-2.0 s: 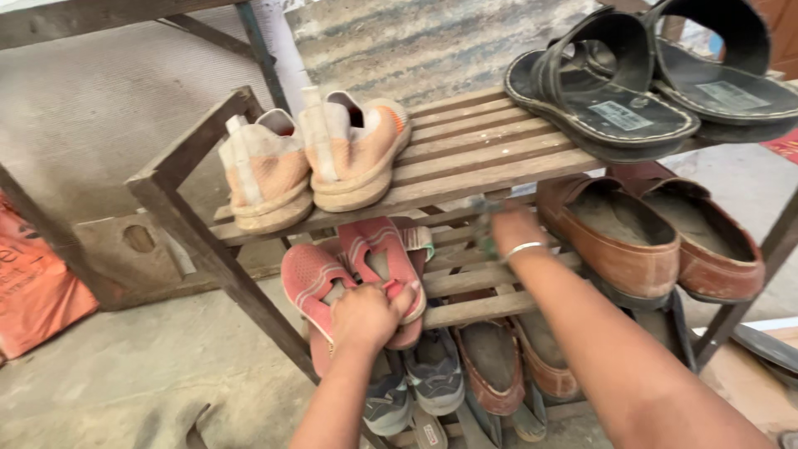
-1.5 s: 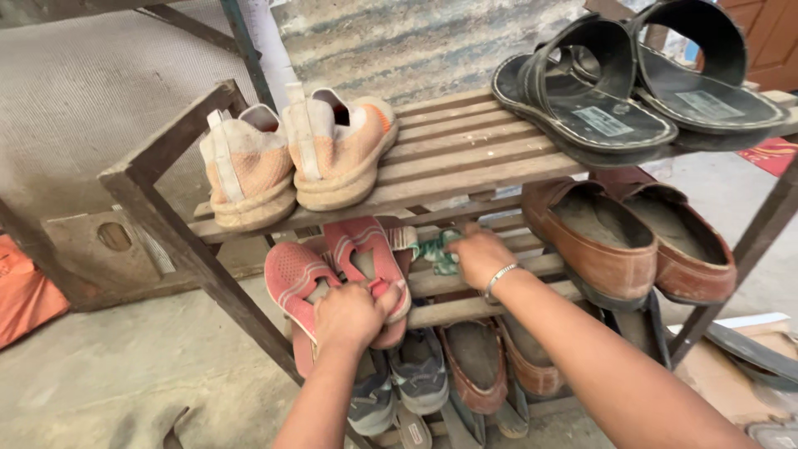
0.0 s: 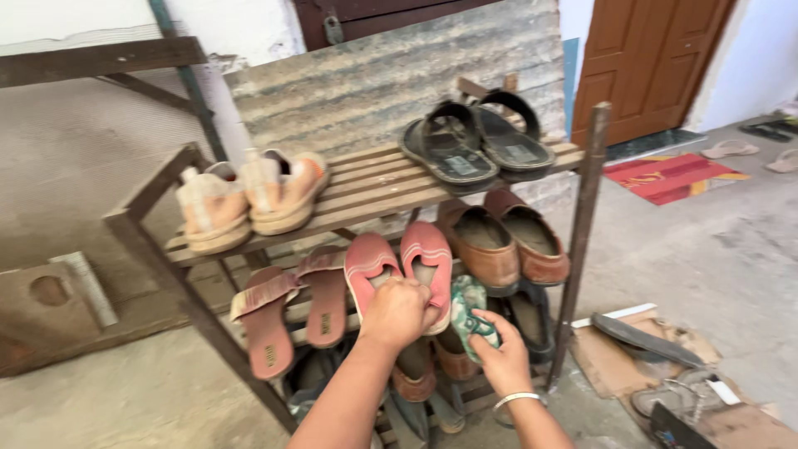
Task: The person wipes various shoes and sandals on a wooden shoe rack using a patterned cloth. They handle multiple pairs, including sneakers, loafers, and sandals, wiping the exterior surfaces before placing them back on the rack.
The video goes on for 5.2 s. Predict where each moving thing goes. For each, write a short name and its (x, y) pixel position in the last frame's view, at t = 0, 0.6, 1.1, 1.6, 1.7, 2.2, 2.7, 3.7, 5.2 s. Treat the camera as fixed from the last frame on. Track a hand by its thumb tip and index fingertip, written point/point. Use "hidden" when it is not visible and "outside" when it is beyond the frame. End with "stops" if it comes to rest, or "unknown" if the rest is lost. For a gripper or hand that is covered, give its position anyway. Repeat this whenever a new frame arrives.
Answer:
green floral cloth: (470, 312) (469, 316) (501, 333) (574, 304) (576, 302) (589, 303) (590, 303) (583, 300) (480, 255)
pair of pink slip-on shoes: (399, 272) (414, 260) (441, 273) stops
pair of reddish-brown leather loafers: (504, 239) (504, 239) (504, 239) (504, 239) (504, 239) (501, 236) (494, 239) (467, 244) (380, 265)
left hand: (432, 308)/(420, 304) (434, 292)/(416, 286) (415, 321)/(388, 286) (474, 321)/(455, 269) (496, 307)/(481, 254) (544, 295)/(528, 256) (527, 301)/(517, 260) (469, 312)/(465, 281) (393, 331)/(374, 300)
right hand: (472, 338)/(475, 314) (477, 332)/(479, 310) (513, 340)/(527, 308) (589, 314)/(598, 300) (592, 312)/(601, 299) (606, 308)/(613, 298) (607, 308)/(617, 300) (598, 304)/(608, 296) (471, 292)/(474, 284)

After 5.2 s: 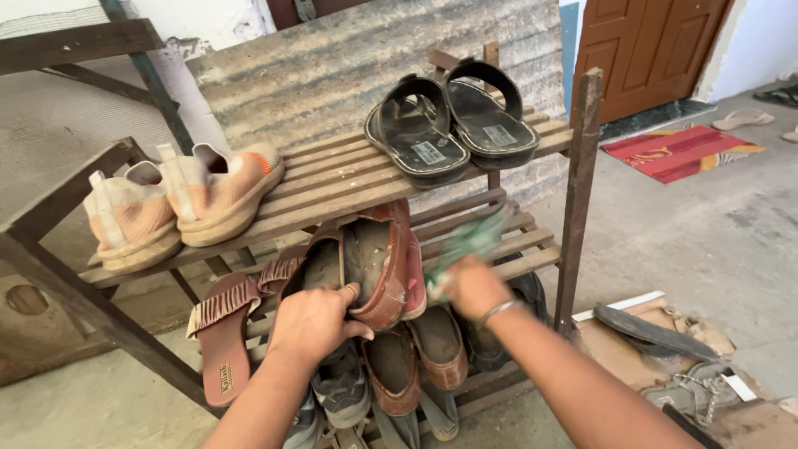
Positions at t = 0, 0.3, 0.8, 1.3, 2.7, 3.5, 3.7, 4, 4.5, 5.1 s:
green floral cloth: (469, 244) (512, 228) (511, 230) (552, 215) (442, 227) (500, 198) (471, 199) (510, 197) (481, 267) (545, 320)
pair of reddish-brown leather loafers: (353, 266) (348, 269) (344, 267) (349, 262) (351, 268) (353, 266) (352, 265) (350, 268) (350, 269) (462, 261)
left hand: (369, 338)/(347, 305) (369, 337)/(344, 306) (368, 338)/(342, 306) (371, 342)/(347, 303) (374, 340)/(346, 308) (378, 341)/(350, 308) (376, 342)/(351, 308) (375, 341)/(348, 311) (376, 335)/(352, 306) (500, 345)/(472, 308)
right hand: (460, 286)/(464, 276) (503, 268)/(513, 266) (500, 256)/(507, 253) (497, 245)/(499, 247) (435, 253)/(441, 246) (492, 222)/(498, 218) (466, 229)/(453, 219) (479, 230)/(472, 223) (503, 282)/(496, 266) (562, 311)/(565, 293)

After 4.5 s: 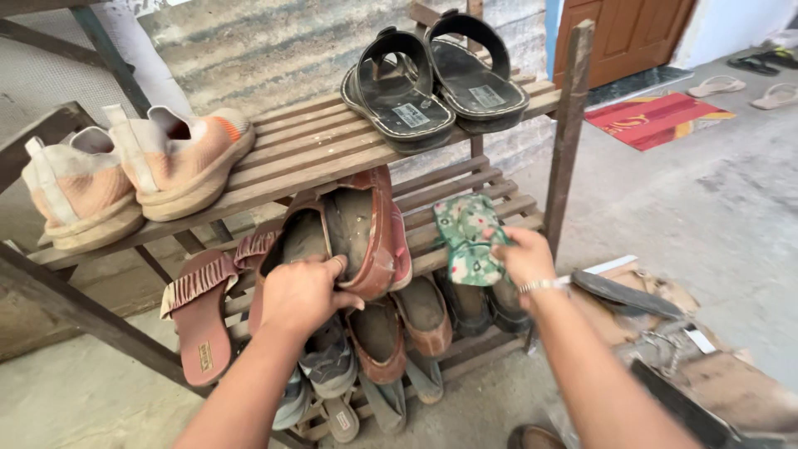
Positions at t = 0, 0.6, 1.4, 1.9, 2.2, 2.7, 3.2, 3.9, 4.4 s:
green floral cloth: (470, 237) (534, 289) (528, 284) (499, 296) (510, 299) (523, 295) (513, 300) (483, 299) (405, 385)
pair of reddish-brown leather loafers: (332, 239) (453, 230) (500, 200) (470, 211) (474, 205) stops
left hand: (360, 307)/(334, 278) (488, 315)/(460, 278) (525, 267)/(509, 245) (502, 273)/(488, 233) (510, 257)/(486, 219) (503, 271)/(490, 201) (476, 276)/(477, 201) (444, 317)/(400, 250) (380, 391)/(360, 366)
right hand: (492, 251)/(485, 235) (552, 280)/(555, 261) (544, 249)/(563, 233) (519, 265)/(533, 246) (528, 268)/(538, 244) (540, 279)/(550, 258) (534, 283)/(541, 260) (500, 311)/(486, 270) (462, 327)/(447, 306)

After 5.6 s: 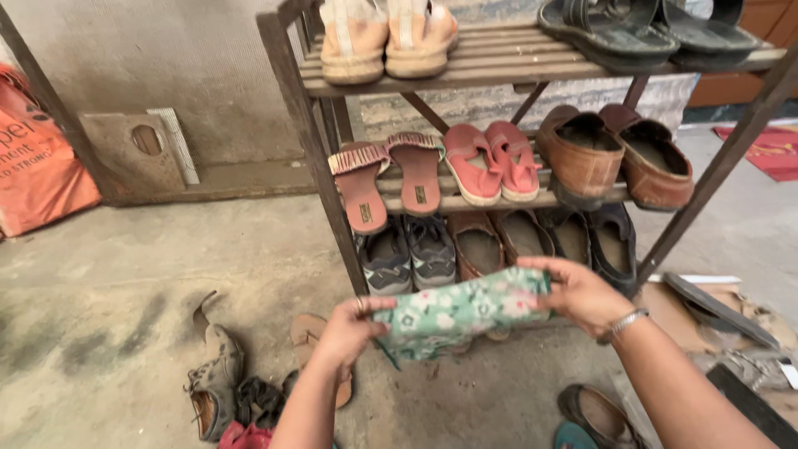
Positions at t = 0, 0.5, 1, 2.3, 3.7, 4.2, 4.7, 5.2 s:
green floral cloth: (459, 312) (460, 308) (444, 287) (515, 323) (587, 291) (568, 288) (526, 270) (512, 254)
pair of tan leather loafers: (501, 243) (501, 243) (501, 243) (501, 243) (507, 263) (514, 323) (458, 324) (456, 312)
left hand: (395, 329)/(395, 297) (392, 301)/(383, 298) (465, 310)/(468, 289) (470, 307)/(450, 286) (522, 322)/(514, 288) (505, 394)/(500, 342) (465, 376)/(456, 328) (469, 350)/(455, 313)
right hand: (536, 308)/(517, 267) (522, 291)/(517, 281) (455, 285)/(453, 277) (532, 310)/(520, 307) (619, 294)/(614, 283) (600, 290)/(593, 275) (534, 272)/(541, 268) (526, 272)/(521, 251)

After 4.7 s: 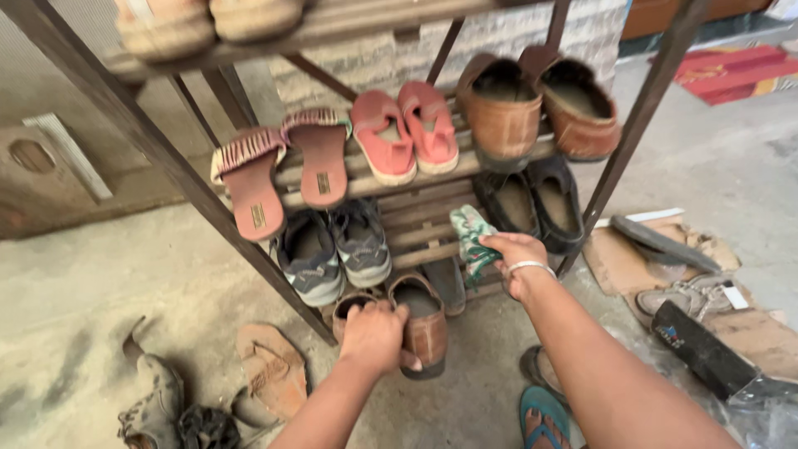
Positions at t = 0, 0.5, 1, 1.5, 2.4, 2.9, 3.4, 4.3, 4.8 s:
green floral cloth: (474, 239) (459, 223) (442, 236) (446, 235) (412, 223) (432, 218) (454, 219) (453, 233) (454, 252)
pair of tan leather loafers: (391, 321) (398, 301) (402, 295) (403, 295) (405, 291) (412, 290) (418, 289) (419, 294) (420, 296)
left hand: (416, 371)/(401, 318) (422, 337)/(405, 298) (434, 328)/(413, 292) stops
right hand: (482, 240)/(490, 235) (476, 240)/(468, 218) (460, 256)/(443, 244) (464, 259)/(457, 251) (427, 241)/(416, 235) (442, 238)/(433, 233) (447, 241)/(444, 241) (458, 254)/(453, 254) (454, 266)/(450, 253)

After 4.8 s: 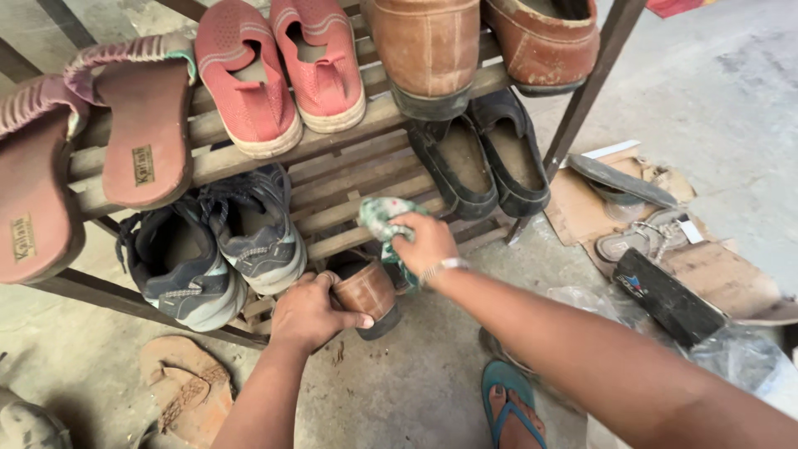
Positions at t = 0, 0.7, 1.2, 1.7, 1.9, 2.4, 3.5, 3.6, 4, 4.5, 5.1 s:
green floral cloth: (389, 228) (385, 263) (459, 257) (522, 233) (504, 227) (495, 218) (585, 240) (590, 231) (593, 228) (587, 215) (613, 231)
pair of tan leather loafers: (343, 297) (341, 301) (398, 336) (399, 318) (384, 253) (337, 201) (351, 209) stops
pair of black loafers: (479, 156) (479, 156) (479, 156) (479, 156) (479, 156) (479, 156) (479, 156) (479, 156) (475, 170) (489, 171) (531, 291)
left hand: (369, 327)/(336, 288) (370, 343)/(338, 302) (436, 423)/(399, 359) (460, 448)/(413, 377) (443, 364)/(406, 306) (379, 266)/(355, 226) (510, 252)/(503, 167) (519, 254)/(516, 173) (515, 245)/(501, 204) (535, 256)/(508, 211) (588, 439)/(531, 327)
right hand: (390, 246)/(383, 230) (399, 276)/(396, 260) (471, 256)/(469, 239) (533, 244)/(533, 223) (516, 239)/(517, 220) (498, 228)/(501, 210) (598, 243)/(601, 236) (609, 236)/(612, 228) (610, 231)/(611, 219) (604, 218)/(609, 211) (624, 231)/(631, 218)

